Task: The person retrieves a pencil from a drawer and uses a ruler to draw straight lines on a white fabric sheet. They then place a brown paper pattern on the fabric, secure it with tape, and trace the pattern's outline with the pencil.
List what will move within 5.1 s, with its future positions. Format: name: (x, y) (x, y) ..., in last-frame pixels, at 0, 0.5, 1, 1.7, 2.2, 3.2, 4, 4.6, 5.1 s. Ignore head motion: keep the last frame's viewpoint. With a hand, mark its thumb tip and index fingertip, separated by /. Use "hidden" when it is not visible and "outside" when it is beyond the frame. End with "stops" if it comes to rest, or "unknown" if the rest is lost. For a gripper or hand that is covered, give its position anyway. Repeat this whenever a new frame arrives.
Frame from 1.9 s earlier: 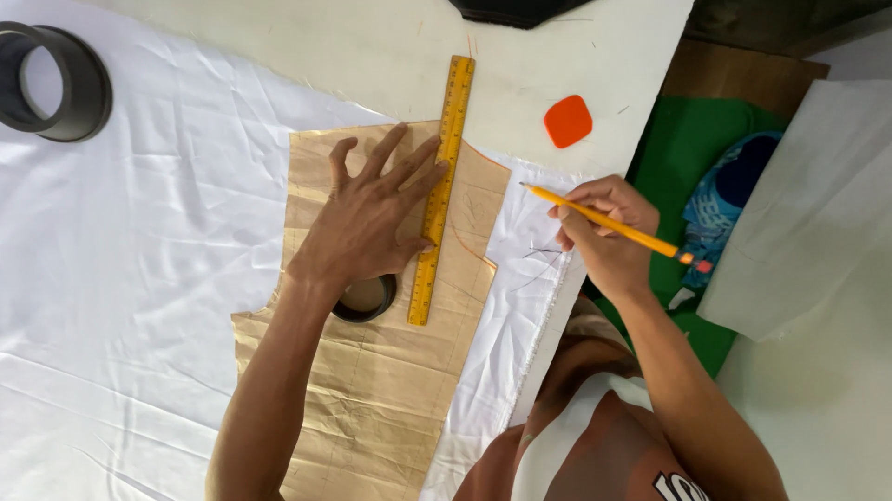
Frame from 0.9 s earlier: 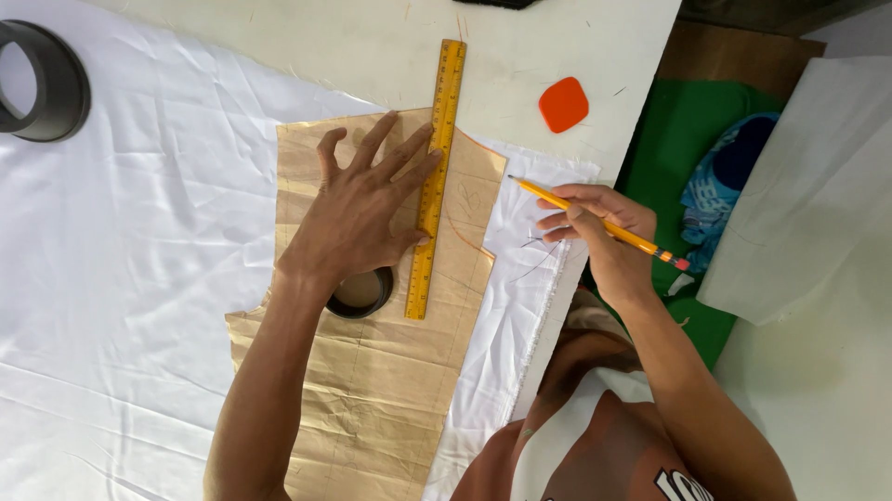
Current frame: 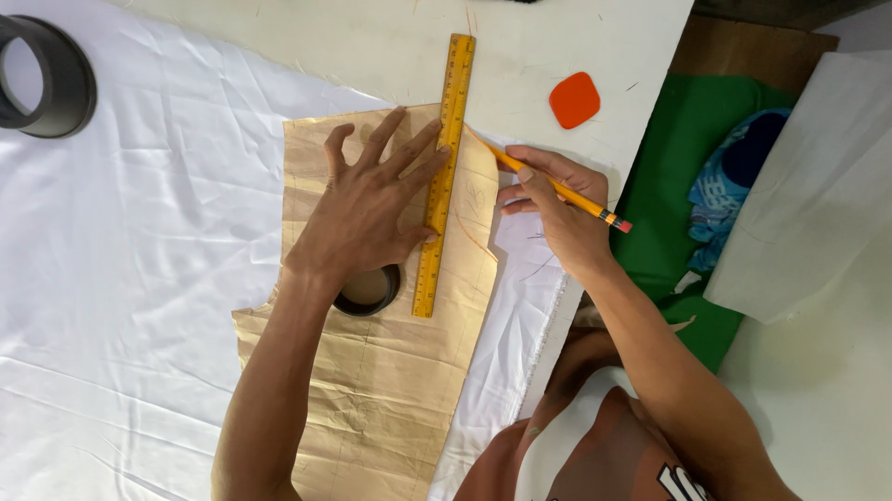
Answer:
yellow pencil: (557, 186) (547, 189) (556, 203) (552, 215) (551, 224) (559, 234) (565, 238) (571, 235) (574, 229)
yellow ruler: (443, 175) (444, 174) (444, 172) (442, 172) (442, 172) (438, 177) (431, 181) (426, 185) (422, 188)
brown paper pattern: (357, 387) (357, 386) (357, 386) (355, 387) (352, 388) (350, 384) (314, 362) (323, 368) (328, 371)
left hand: (429, 233)/(444, 151) (426, 233)/(445, 151) (423, 229)/(446, 149) (434, 227)/(443, 149) (432, 226)/(440, 150) (446, 229)/(429, 149) (456, 213)/(415, 154) (445, 213)/(402, 161) (442, 212)/(395, 168)
right hand: (521, 169)/(509, 150) (512, 165)/(502, 147) (512, 174)/(498, 159) (505, 186)/(490, 172) (501, 198)/(490, 182) (506, 211)/(496, 197) (508, 220)/(498, 208) (519, 225)/(502, 215) (528, 225)/(508, 216)

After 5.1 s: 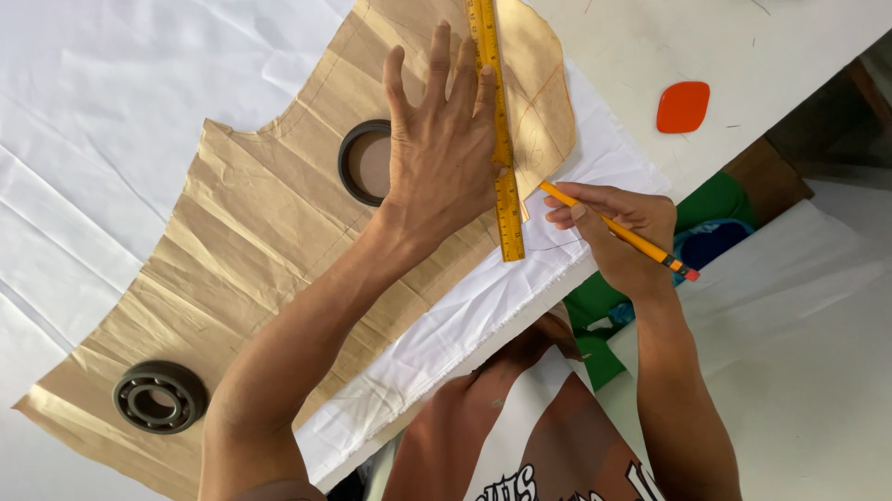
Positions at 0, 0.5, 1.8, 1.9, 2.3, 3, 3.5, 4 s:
yellow pencil: (617, 230) (625, 226) (652, 179) (652, 186) (644, 181) (643, 182) (641, 173) (643, 180)
yellow ruler: (496, 109) (488, 107) (489, 129) (489, 129) (486, 129) (481, 136) stops
brown paper pattern: (293, 244) (285, 254) (302, 273) stops
left hand: (499, 145)/(482, 70) (490, 147)/(470, 73) (469, 160)/(487, 115) (486, 165)/(486, 123) (515, 211)/(484, 117) (515, 212)/(473, 120) stops
right hand: (576, 203)/(561, 185) (581, 205)/(568, 191) (607, 184)/(589, 175) (607, 191)/(586, 183) (602, 191)/(583, 185) (598, 195)/(579, 188) (596, 183)/(577, 182) (600, 187)/(579, 188)

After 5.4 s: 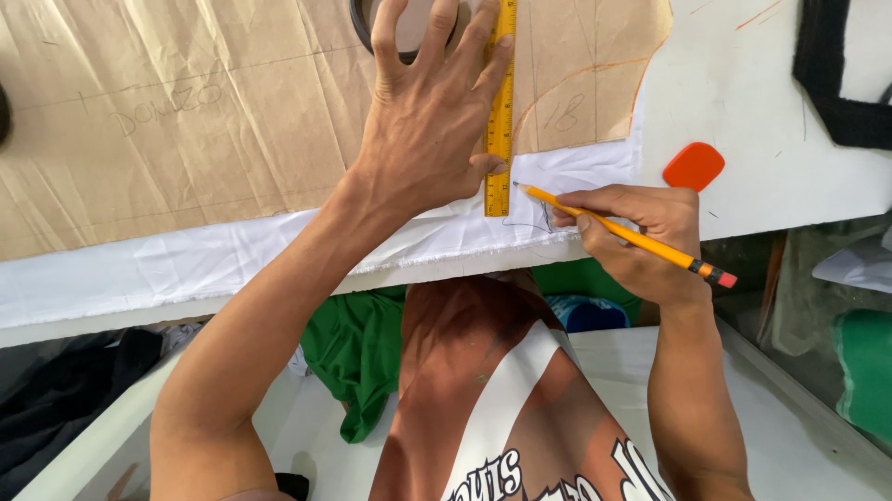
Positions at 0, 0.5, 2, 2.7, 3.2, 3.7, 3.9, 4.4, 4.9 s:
yellow pencil: (626, 232) (731, 287) (676, 364) (496, 316) (479, 282) (477, 276) (480, 277) (500, 266) (552, 245)
yellow ruler: (502, 67) (532, 42) (490, 170) (509, 169) (514, 171) (514, 171) (515, 172) (512, 170) (508, 169)
left hand: (490, 164)/(495, 42) (591, 109)/(555, 16) (456, 185)/(556, 173) (487, 188)/(566, 167) (492, 195)/(563, 169) (489, 191)/(565, 169) (497, 195)/(567, 169) (491, 191)/(563, 166) (485, 189)/(557, 166)
right hand: (582, 207)/(565, 199) (703, 230)/(652, 209) (728, 355)/(655, 305) (498, 293)/(516, 274) (481, 257)/(501, 243) (478, 252)/(502, 237) (483, 251)/(503, 236) (508, 240)/(529, 228) (570, 219)/(586, 208)

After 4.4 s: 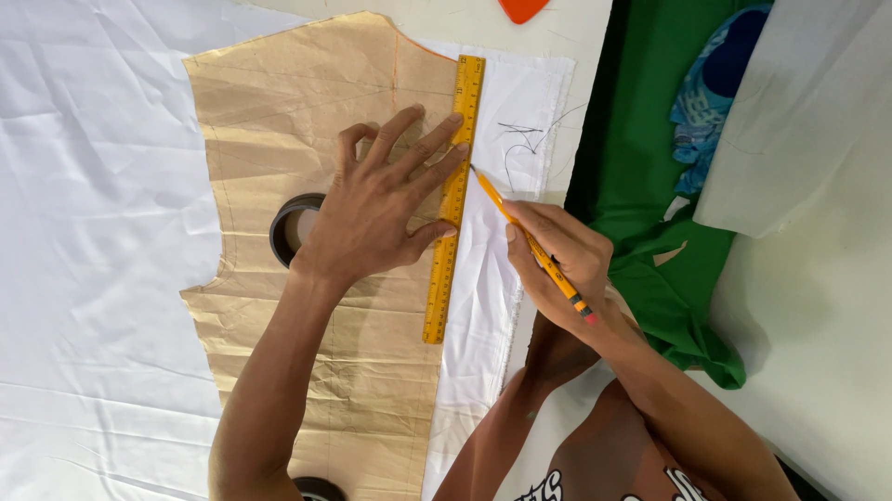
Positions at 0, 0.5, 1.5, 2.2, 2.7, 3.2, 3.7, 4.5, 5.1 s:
yellow pencil: (532, 244) (530, 190) (513, 284) (543, 159) (714, 257) (717, 264) (764, 158) outside outside
yellow ruler: (453, 199) (452, 201) (453, 201) (454, 206) (452, 217) (450, 201) (450, 191) (447, 182) (371, 142)
left hand: (465, 223)/(466, 148) (463, 226)/(464, 154) (468, 226)/(466, 153) (464, 227)/(465, 153) (449, 237)/(481, 172) (456, 258)/(432, 241) (451, 252)/(429, 246) (454, 183)/(455, 219) (437, 171)/(410, 172)
right hand: (511, 228)/(507, 204) (511, 165)/(505, 147) (504, 252)/(491, 239) (528, 136)/(526, 111) (695, 235)/(700, 203) (684, 220)/(686, 206) (736, 124)/(703, 117) outside outside

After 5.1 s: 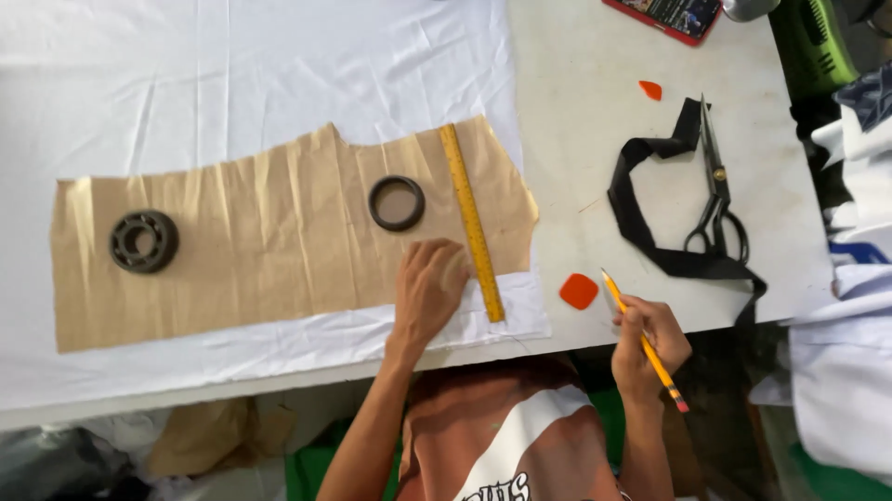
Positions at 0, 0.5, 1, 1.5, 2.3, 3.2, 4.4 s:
yellow pencil: (645, 340) (696, 273) (634, 260) (615, 250) (610, 252) stops
yellow ruler: (472, 223) (473, 213) (473, 202) stops
left hand: (466, 268)/(462, 251) (502, 261)/(475, 223) (495, 245)/(474, 212) (496, 246)/(477, 212) (496, 244)/(477, 211) (493, 238)/(470, 202) (494, 239)/(471, 202)
right hand: (631, 302)/(621, 300) (668, 246)/(656, 238) (616, 247)/(608, 228) (597, 239)/(588, 221) (592, 240)/(584, 224) stops

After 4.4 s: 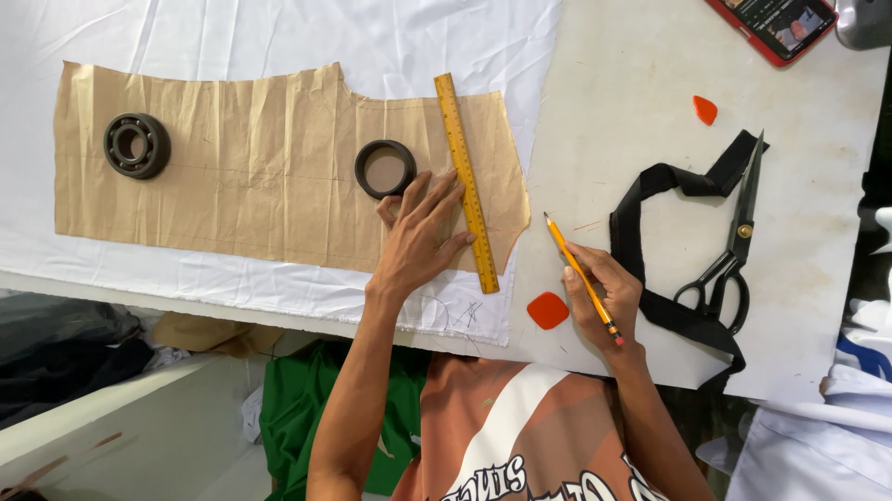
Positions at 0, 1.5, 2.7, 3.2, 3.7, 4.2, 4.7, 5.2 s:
yellow pencil: (583, 280) (585, 279) (584, 277) (585, 278) (587, 274) (579, 270) (568, 272) (560, 270)
right hand: (570, 267)/(566, 244) (571, 266)/(568, 244) (573, 266)/(570, 245) (572, 265)/(570, 244) (570, 263)/(568, 241) (564, 259)/(558, 239) (544, 261)/(533, 246) (533, 255)/(519, 243)

